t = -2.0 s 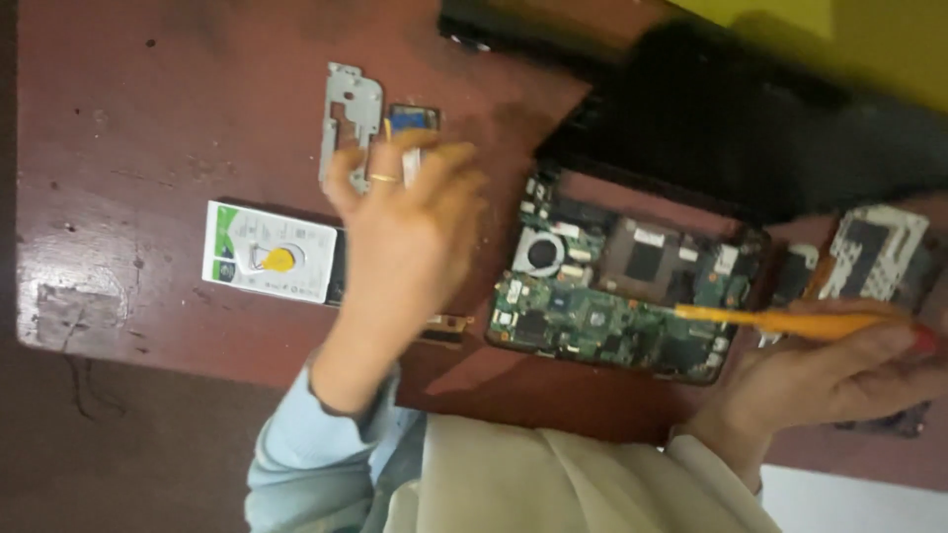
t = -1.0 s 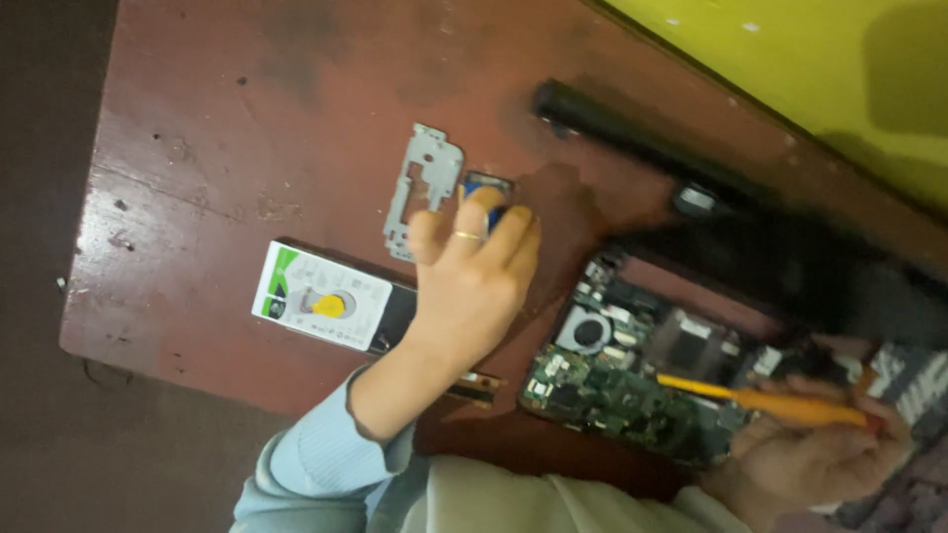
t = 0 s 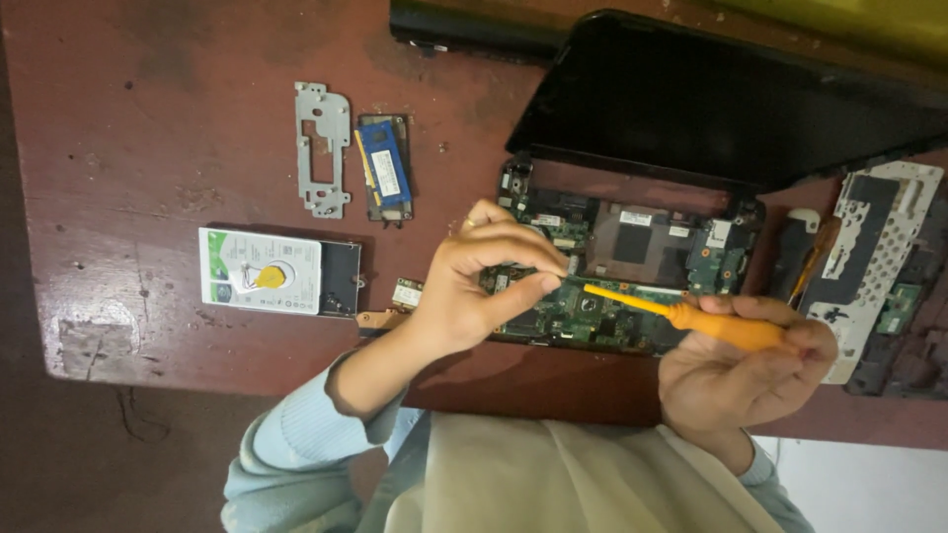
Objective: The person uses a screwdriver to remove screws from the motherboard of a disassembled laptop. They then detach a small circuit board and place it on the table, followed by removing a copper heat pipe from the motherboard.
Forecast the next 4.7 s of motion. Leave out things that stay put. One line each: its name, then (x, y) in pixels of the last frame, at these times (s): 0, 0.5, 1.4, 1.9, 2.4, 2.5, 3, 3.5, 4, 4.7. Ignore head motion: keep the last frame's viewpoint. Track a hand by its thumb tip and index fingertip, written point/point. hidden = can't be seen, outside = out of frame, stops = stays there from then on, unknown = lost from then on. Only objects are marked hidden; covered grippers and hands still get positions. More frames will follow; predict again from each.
yellow screwdriver with red cap: (693, 317) (722, 319) (643, 303) (607, 289) (646, 301) (641, 280) (662, 304) (648, 296) (630, 289) (642, 290)
tiny screw: (567, 278) (615, 256) (581, 248) hidden hidden hidden hidden hidden hidden hidden
left hand: (560, 280)/(561, 276) (565, 283)/(553, 219) (554, 284)/(547, 244) (552, 278)/(551, 244) (631, 294)/(645, 275) (640, 293)/(647, 271) (653, 333)/(675, 244) (634, 290)/(675, 254) (629, 288)/(646, 207) (630, 292)/(629, 276)
right hand: (790, 357)/(792, 330) (814, 386)/(813, 352) (659, 347)/(678, 335) (589, 349)/(595, 305) (591, 294)/(687, 327) (599, 333)/(685, 276) (650, 319)/(699, 306) (666, 331)/(661, 318) (652, 345)/(667, 278) (618, 340)/(657, 270)

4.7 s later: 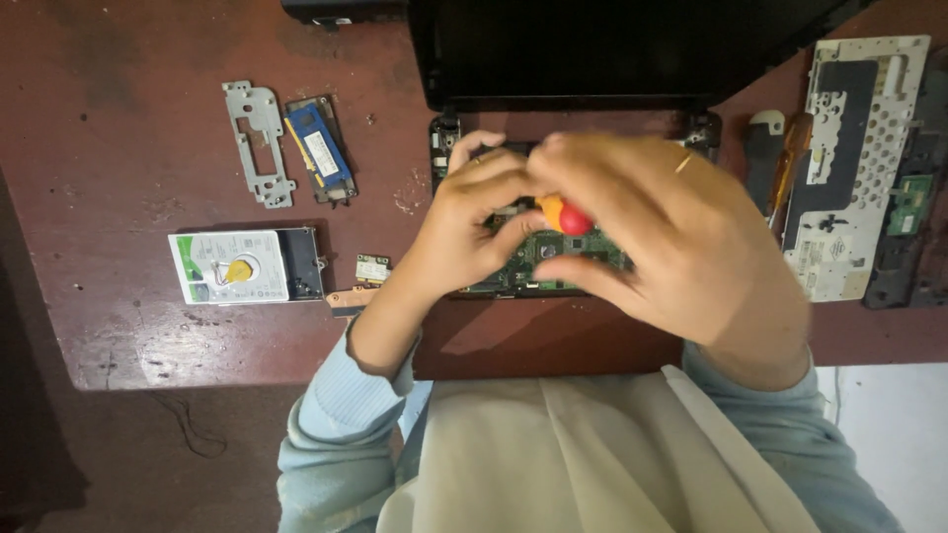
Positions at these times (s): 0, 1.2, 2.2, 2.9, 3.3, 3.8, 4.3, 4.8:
yellow screwdriver with red cap: (557, 212) (526, 200) (539, 221) (790, 208) (721, 221) (702, 215) (710, 205) (723, 228)
left hand: (557, 220)/(556, 205) (515, 208)/(510, 151) (518, 208)/(515, 156) (519, 210)/(513, 151) (412, 151)/(420, 150) (334, 111)/(333, 120) (358, 109)/(356, 112) (547, 206)/(549, 198)
right hand: (534, 263)/(546, 180) (532, 226)/(531, 217) (542, 235)/(557, 222) (882, 167)/(897, 145) (771, 161)/(774, 145) (747, 151)/(758, 140) (778, 147)/(768, 133) (782, 224)/(815, 210)

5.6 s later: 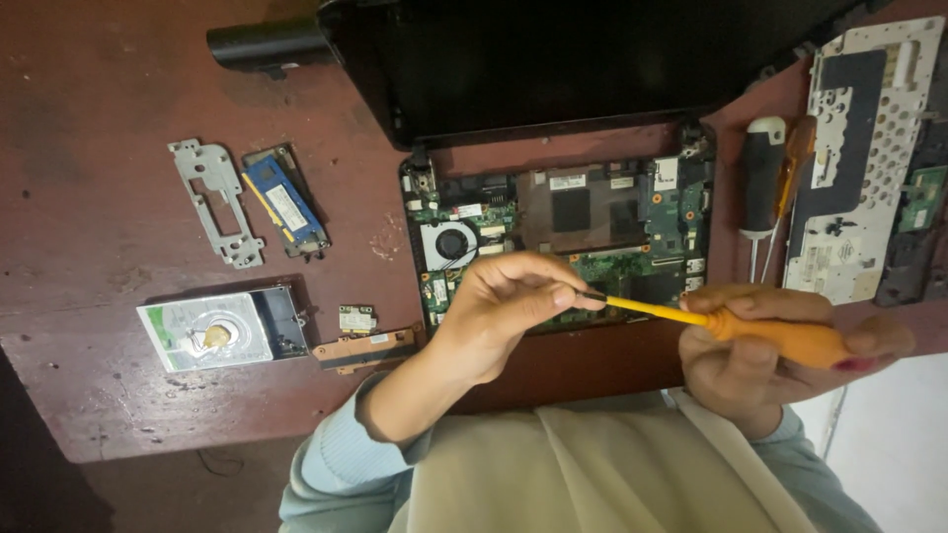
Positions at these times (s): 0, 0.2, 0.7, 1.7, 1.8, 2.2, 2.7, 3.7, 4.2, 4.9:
yellow screwdriver with red cap: (729, 326) (734, 332) (730, 331) (740, 357) (724, 347) (690, 333) (685, 332) (670, 341) (654, 366) (662, 359)
tiny screw: (581, 293) (580, 294) (582, 288) (653, 312) (639, 302) (619, 299) hidden hidden hidden hidden
left hand: (570, 297)/(579, 284) (571, 297)/(579, 284) (569, 296)/(579, 282) (589, 318)/(598, 240) (585, 333)/(601, 231) (574, 330)/(593, 231) (581, 324)/(593, 224) (581, 323)/(593, 221) (640, 337)/(662, 284) (666, 382)/(686, 335)
right hand: (764, 331)/(799, 333) (808, 356)/(840, 348) (762, 355)/(874, 366) (698, 363)/(764, 354) (686, 367)/(734, 342) (656, 352)/(695, 330) (651, 347)/(693, 331) (636, 353)/(690, 357) (597, 358)/(673, 357) (665, 417)/(687, 404)

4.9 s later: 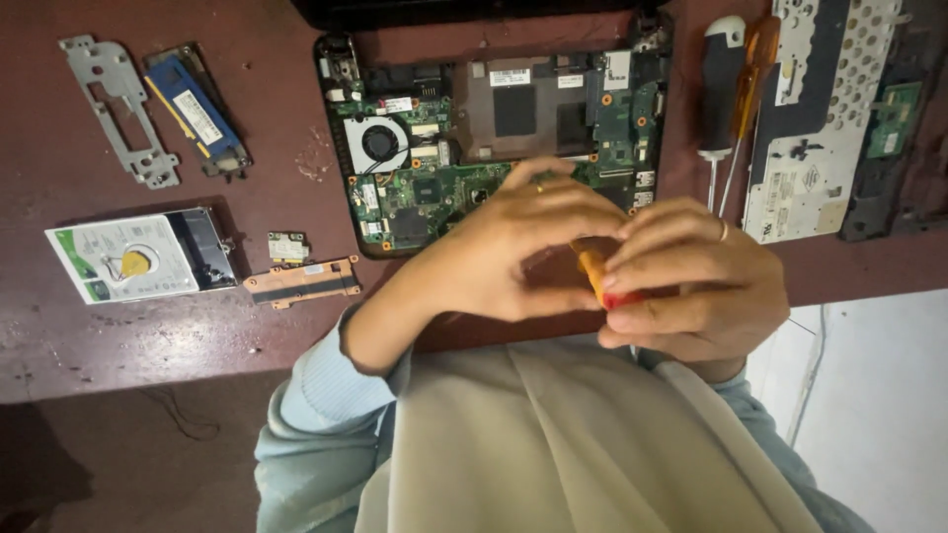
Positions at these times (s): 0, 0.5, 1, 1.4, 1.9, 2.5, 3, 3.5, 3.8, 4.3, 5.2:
yellow screwdriver with red cap: (597, 275) (611, 250) (604, 258) (599, 271) (596, 271) (598, 276) (594, 274) (586, 289) (597, 279) (615, 278) (644, 141)
left hand: (603, 303)/(622, 248) (598, 261)/(612, 227) (598, 268)/(613, 244) (598, 299)/(608, 249) (594, 314)/(612, 257) (588, 277)/(621, 244) (592, 281)/(600, 271) (522, 257)/(520, 148) (525, 255)/(517, 154) (526, 256)/(517, 156) (177, 59)/(171, 51)
right hand: (600, 340)/(617, 319) (630, 307)/(643, 248) (637, 320)/(662, 288) (614, 329)/(623, 313) (597, 321)/(620, 311) (596, 305)/(619, 287) (602, 344)/(593, 284) (597, 321)/(601, 315) (605, 305)/(628, 293) (644, 318)/(669, 286) (683, 82)/(722, 57)

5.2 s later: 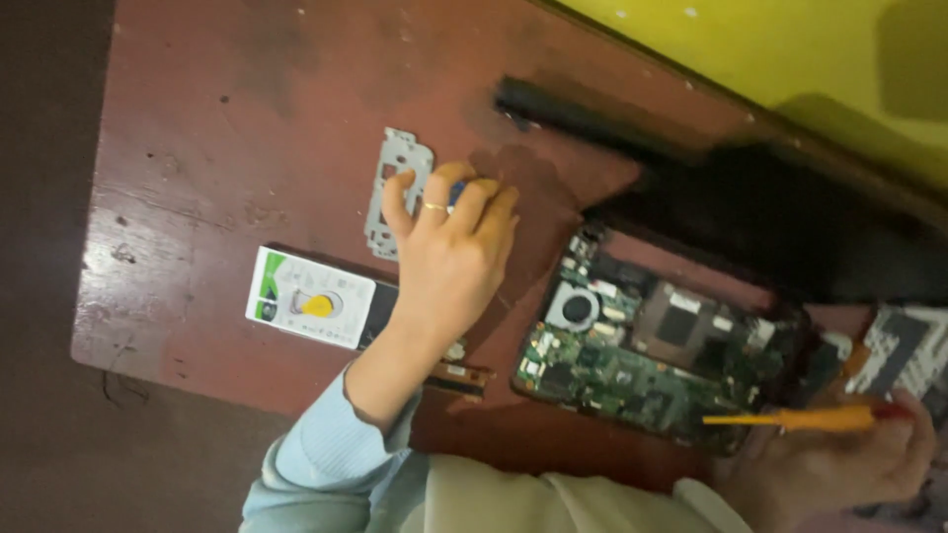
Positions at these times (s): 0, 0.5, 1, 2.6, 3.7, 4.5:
yellow screwdriver with red cap: (807, 419) (806, 405) (758, 444) (679, 468) (574, 457) (584, 458)
tiny screw: hidden hidden (652, 363) (566, 402) hidden hidden
left hand: (505, 199)/(507, 193) (516, 209)/(525, 221) (638, 359)/(649, 355) (587, 300)/(596, 288) (532, 395)/(586, 373) (574, 475)/(586, 458)
right hand: (862, 404)/(894, 403) (829, 413)/(866, 400) (787, 479)/(798, 475) (739, 494)/(718, 470) (531, 461)/(602, 460) (549, 522)/(635, 478)

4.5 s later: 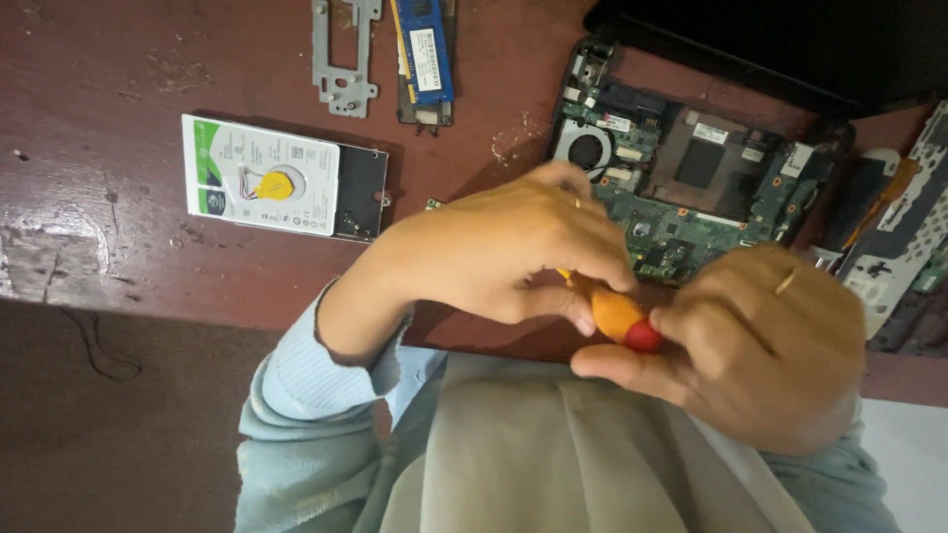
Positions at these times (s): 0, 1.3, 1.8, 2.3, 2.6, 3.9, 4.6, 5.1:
yellow screwdriver with red cap: (609, 308) (602, 307) (606, 308) (603, 305) (597, 292) (874, 322) (792, 268) (786, 262)
left hand: (598, 328)/(611, 306) (586, 317)/(600, 311) (576, 297)/(608, 303) (577, 313)/(600, 306) (519, 244)/(623, 177) (505, 277)/(569, 133) (502, 276)/(536, 129) (510, 290)/(569, 137)
right hand: (575, 385)/(672, 316) (596, 352)/(612, 322) (614, 358)/(610, 320) (617, 355)/(597, 332) (598, 331)/(581, 299) outside (820, 240)/(841, 235) (756, 278)/(783, 257)

